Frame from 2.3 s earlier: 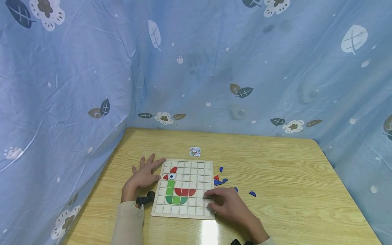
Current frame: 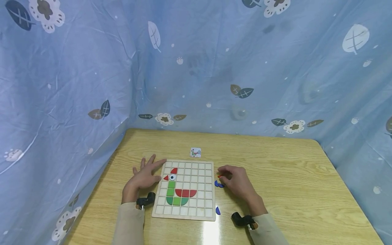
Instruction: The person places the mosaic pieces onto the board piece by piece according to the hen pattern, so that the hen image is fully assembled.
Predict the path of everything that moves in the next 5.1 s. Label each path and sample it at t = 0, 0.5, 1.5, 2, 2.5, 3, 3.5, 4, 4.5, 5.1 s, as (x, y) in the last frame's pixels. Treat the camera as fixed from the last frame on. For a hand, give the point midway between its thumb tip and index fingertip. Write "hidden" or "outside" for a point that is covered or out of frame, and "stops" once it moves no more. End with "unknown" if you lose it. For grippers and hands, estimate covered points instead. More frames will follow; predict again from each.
red triangle piece: (220, 178) (220, 177) (195, 193) (178, 205) (175, 209) stops
right hand: (220, 176) (221, 177) (194, 196) (176, 207) (171, 212) (170, 211) (174, 213) (201, 213) (227, 213) (219, 214)

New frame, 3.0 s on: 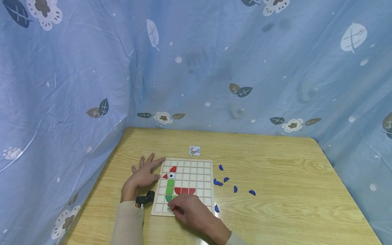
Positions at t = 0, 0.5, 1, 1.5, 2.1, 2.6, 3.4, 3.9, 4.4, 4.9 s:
blue semicircle piece: (217, 208) (217, 208) (217, 208) (217, 208) (217, 208) (217, 208) (214, 187) (197, 182) (193, 184) (192, 185)
right hand: (170, 210) (173, 212) (200, 211) (226, 211) (218, 212) (216, 212) (214, 190) (196, 185) (191, 187) (190, 188)

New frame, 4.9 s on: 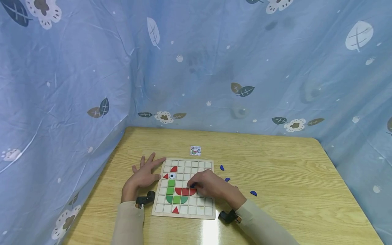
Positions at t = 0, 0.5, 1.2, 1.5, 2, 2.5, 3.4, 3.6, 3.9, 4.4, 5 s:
blue semicircle piece: (254, 193) (254, 193) (254, 193) (254, 193) (253, 185) (245, 178) (206, 177) (202, 178) stops
right hand: (191, 189) (203, 183) (244, 200) (253, 202) (255, 188) (248, 181) (205, 180) (200, 180) (197, 180) (198, 180) (226, 180)

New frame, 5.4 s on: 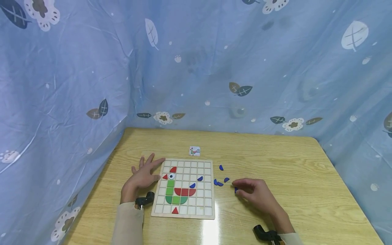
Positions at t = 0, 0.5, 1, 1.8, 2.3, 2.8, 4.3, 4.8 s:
blue semicircle piece: (236, 190) (243, 192) (244, 194) (232, 186) (209, 184) (200, 186) stops
right hand: (235, 190) (244, 192) (245, 194) (232, 189) (209, 186) (198, 189) (232, 189) (226, 181)

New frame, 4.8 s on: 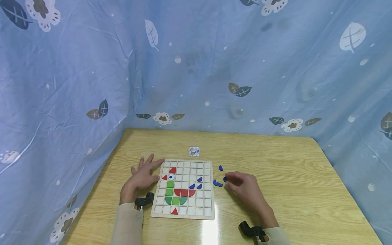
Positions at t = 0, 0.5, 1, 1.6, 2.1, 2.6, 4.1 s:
blue semicircle piece: (225, 179) (222, 177) (213, 182) (201, 192) stops
right hand: (226, 182) (221, 178) (214, 184) (200, 196) (196, 198) (204, 192) (219, 185)

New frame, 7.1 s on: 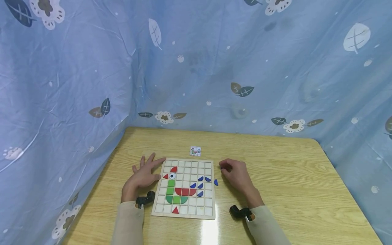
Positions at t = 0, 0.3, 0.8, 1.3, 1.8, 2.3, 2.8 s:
blue semicircle piece: (223, 168) (222, 173) (216, 182) (209, 184) stops
right hand: (222, 169) (223, 174) (217, 183) (209, 187) (206, 187) (208, 188) (225, 183)

